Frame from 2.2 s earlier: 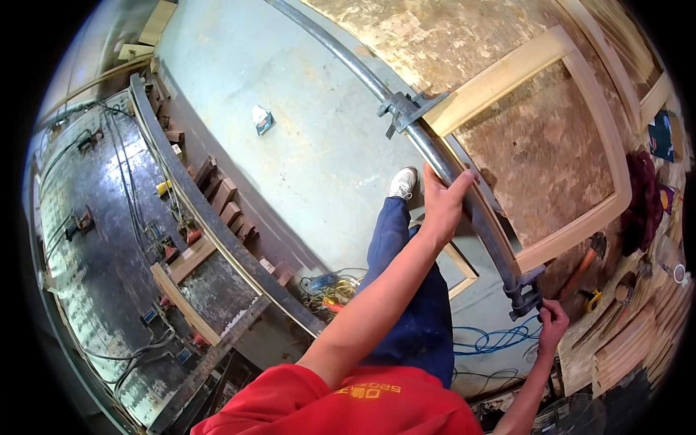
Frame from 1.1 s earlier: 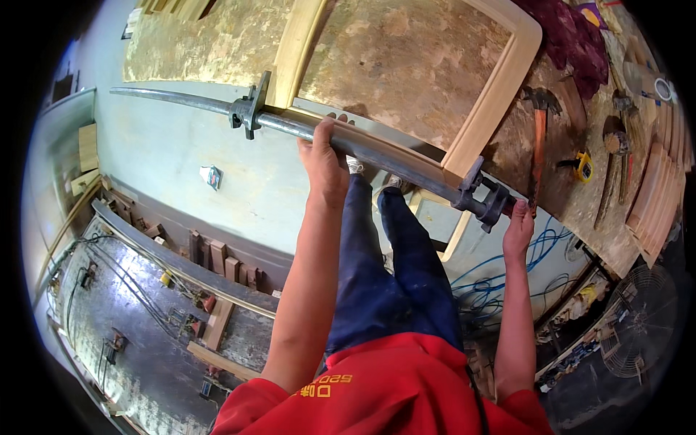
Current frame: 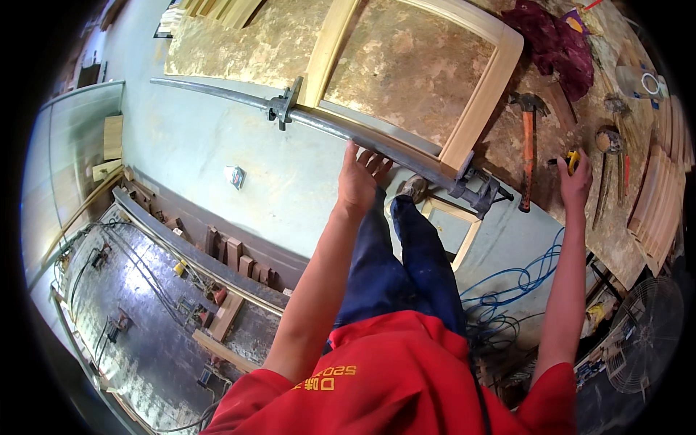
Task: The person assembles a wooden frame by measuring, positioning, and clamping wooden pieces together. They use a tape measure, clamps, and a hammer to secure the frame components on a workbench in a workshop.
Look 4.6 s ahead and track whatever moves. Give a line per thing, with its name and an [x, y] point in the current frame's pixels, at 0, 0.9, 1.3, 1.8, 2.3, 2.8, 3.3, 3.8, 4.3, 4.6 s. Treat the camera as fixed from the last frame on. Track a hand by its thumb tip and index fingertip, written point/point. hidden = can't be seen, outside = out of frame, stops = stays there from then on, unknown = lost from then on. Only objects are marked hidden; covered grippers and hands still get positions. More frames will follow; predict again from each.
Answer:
light wooden chair frame: [411, 76] [411, 76] [411, 76] [411, 76] [411, 76] [411, 76] [411, 76] [409, 73] [402, 75] [398, 35]
long metal pipe clamp: [337, 130] [337, 130] [337, 130] [337, 130] [337, 130] [337, 130] [337, 130] [332, 137] [298, 134] [232, 21]
yellow tape measure: [572, 162] [415, 220] [492, 172] [499, 167] [495, 166] [496, 167] [504, 167] [561, 170] [551, 182] [551, 182]
left hand: [348, 142]/[372, 138] [410, 221]/[409, 217] [295, 73]/[291, 74] [301, 79]/[296, 81] [296, 76]/[293, 79] [301, 94]/[296, 76] [289, 85]/[273, 67] [307, 124]/[332, 120] [318, 141]/[325, 124] [252, 122]/[290, 49]
right hand: [564, 158]/[579, 149] [410, 219]/[414, 204] [508, 181]/[506, 179] [494, 163]/[495, 169] [492, 161]/[492, 165] [492, 161]/[492, 167] [495, 155]/[497, 161] [553, 163]/[564, 160] [372, 174]/[361, 125] [379, 68]/[369, 4]

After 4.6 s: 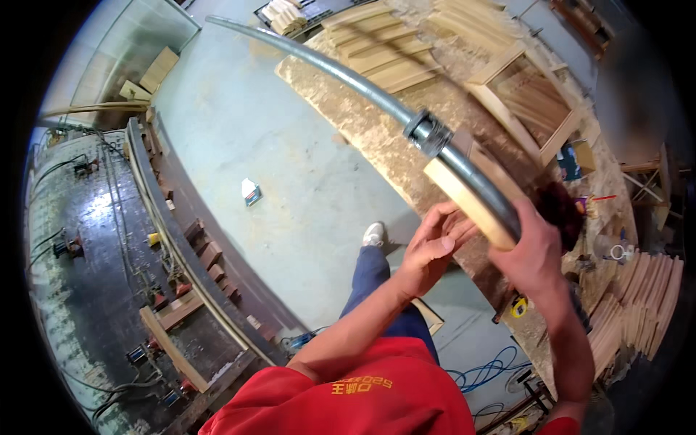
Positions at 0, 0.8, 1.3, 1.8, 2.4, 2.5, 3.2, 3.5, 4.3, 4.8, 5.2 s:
light wooden chair frame: [489, 201] [441, 216] [438, 209] [444, 200] [447, 194] [446, 196] [445, 197] [445, 197] [445, 197] [442, 196] [436, 186]
long metal pipe clamp: [433, 139] [446, 96] [432, 109] [438, 96] [440, 90] [440, 91] [444, 93] [444, 93] [444, 93] [444, 96] [457, 95]
left hand: [450, 239]/[462, 198] [342, 221]/[344, 222] [347, 223]/[352, 226] [358, 210]/[365, 213] [363, 205]/[372, 208] [363, 206]/[373, 210] [364, 242]/[360, 242] [411, 255]/[408, 247] [357, 235]/[349, 232] [371, 203]/[368, 202] [382, 211]/[381, 199]
right hand: [498, 240]/[512, 211] [489, 172]/[490, 168] [472, 163]/[474, 167] [479, 151]/[482, 156] [462, 119]/[474, 118] [464, 122]/[473, 120] [518, 266]/[514, 268] [536, 283]/[546, 279] [525, 290]/[533, 282] [409, 241]/[423, 218] [394, 243]/[412, 204]

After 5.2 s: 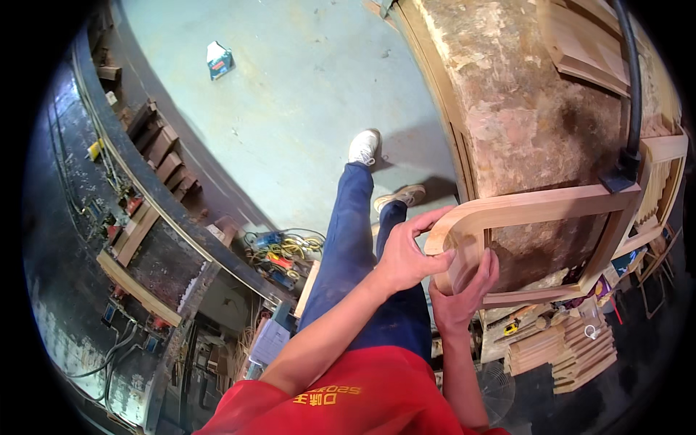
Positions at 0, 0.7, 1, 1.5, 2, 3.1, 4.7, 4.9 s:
light wooden chair frame: [533, 245] [527, 242] [525, 239] [529, 245] [510, 232] [539, 238] [533, 317] [533, 317]
long metal pipe clamp: [631, 147] [629, 154] [631, 162] [641, 201] [653, 236] stops
left hand: [452, 254]/[451, 210] [447, 256]/[444, 213] [442, 252]/[442, 215] [435, 242]/[435, 205] [415, 203]/[418, 181] [425, 216]/[412, 179] [451, 330]/[451, 316] [442, 344]/[443, 334]
right hand: [438, 274]/[491, 249] [436, 275]/[488, 249] [435, 271]/[489, 249] [434, 266]/[487, 247] [418, 344]/[438, 335] [437, 300]/[478, 289] [314, 316]/[312, 312] [335, 334]/[334, 327]

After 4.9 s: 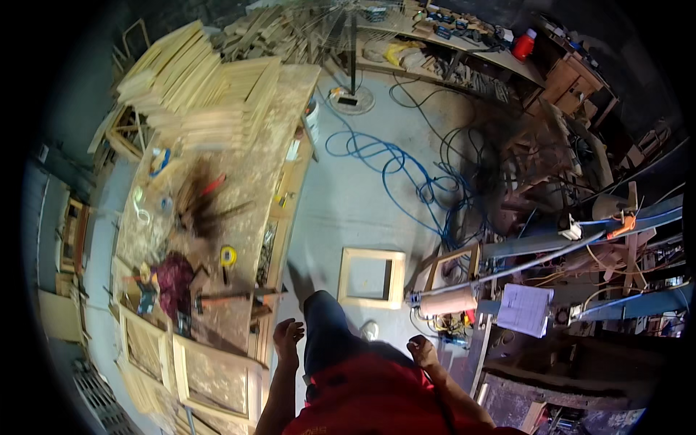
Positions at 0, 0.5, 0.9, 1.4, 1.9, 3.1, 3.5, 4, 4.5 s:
blue-handled F-clamp: hidden hidden hidden hidden hidden hidden hidden [437, 73] [435, 103]
left hand: [292, 325]/[293, 321] [323, 189]/[322, 192] [372, 95]/[372, 98] [416, 79]/[415, 83] [439, 75]/[439, 80] [474, 97]/[477, 101] [469, 96]/[471, 100] [443, 72]/[442, 75] [450, 98]/[450, 100]
right hand: [408, 346]/[410, 342] [428, 218]/[428, 219] [455, 176]/[458, 181] [458, 86]/[459, 87] [443, 69]/[446, 72] [440, 60]/[443, 61] [436, 59]/[438, 59] [452, 74]/[452, 77] [420, 55]/[421, 56]

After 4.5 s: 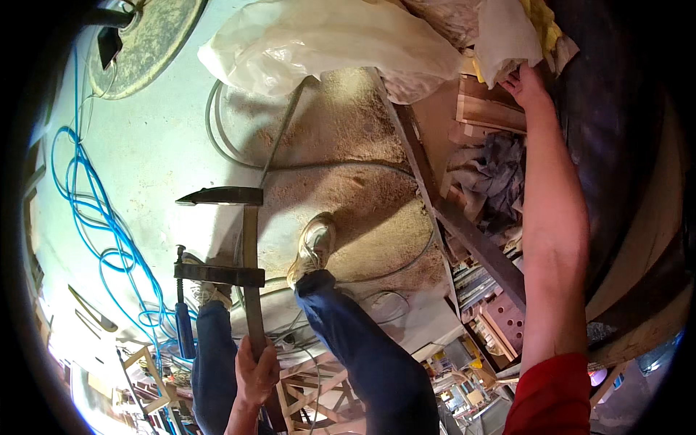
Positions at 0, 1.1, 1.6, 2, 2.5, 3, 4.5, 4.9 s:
blue-handled F-clamp: [250, 272] [261, 254] [224, 290] [236, 282] [198, 362] outside hidden [117, 421]
blue-handled F-clamp: hidden [249, 240] [216, 293] [227, 285] [186, 362] outside hidden [112, 418]
dark blue-handled F-clamp: hidden hidden hidden hidden [393, 262] [186, 434] hidden hidden
left hand: [274, 348]/[270, 346] [274, 348]/[277, 322] [237, 305]/[239, 302] [248, 295]/[246, 313] [215, 386]/[213, 397] outside unknown
right hand: [520, 57]/[517, 57] [276, 400]/[278, 400] [411, 196]/[413, 192] [521, 150]/[518, 153] [385, 367]/[390, 353] outside unknown

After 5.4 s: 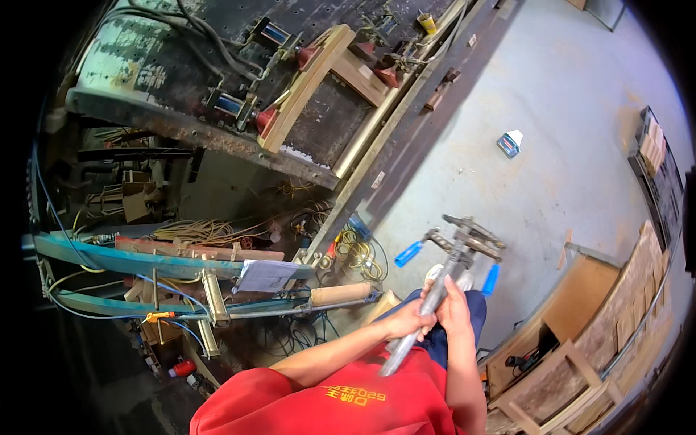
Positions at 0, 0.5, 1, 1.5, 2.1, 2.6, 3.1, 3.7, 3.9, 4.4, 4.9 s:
blue-handled F-clamp: [448, 261] [508, 175] [525, 180] [521, 173] [526, 179] [526, 200] [524, 197] [523, 195] [522, 193] [521, 186] [519, 184]
blue-handled F-clamp: [448, 272] [517, 177] [528, 176] [524, 169] [528, 174] [530, 193] [528, 190] [527, 189] [526, 187] [526, 181] [523, 179]
left hand: [437, 319]/[435, 317] [469, 173]/[467, 176] [434, 113]/[430, 113] [413, 142]/[408, 142] [402, 135]/[398, 137] [409, 111]/[403, 106] [386, 132]/[379, 132] [422, 100]/[416, 98] [428, 96]/[423, 92] [428, 111]/[422, 103] [427, 122]/[423, 110]
right hand: [454, 279]/[442, 281] [511, 181]/[515, 189] [524, 185]/[527, 189] [522, 178]/[524, 180] [529, 187]/[529, 188] [534, 208]/[531, 211] [532, 206]/[528, 208] [529, 201]/[524, 206] [526, 199]/[523, 203] [524, 192]/[522, 195] [518, 190]/[517, 192]

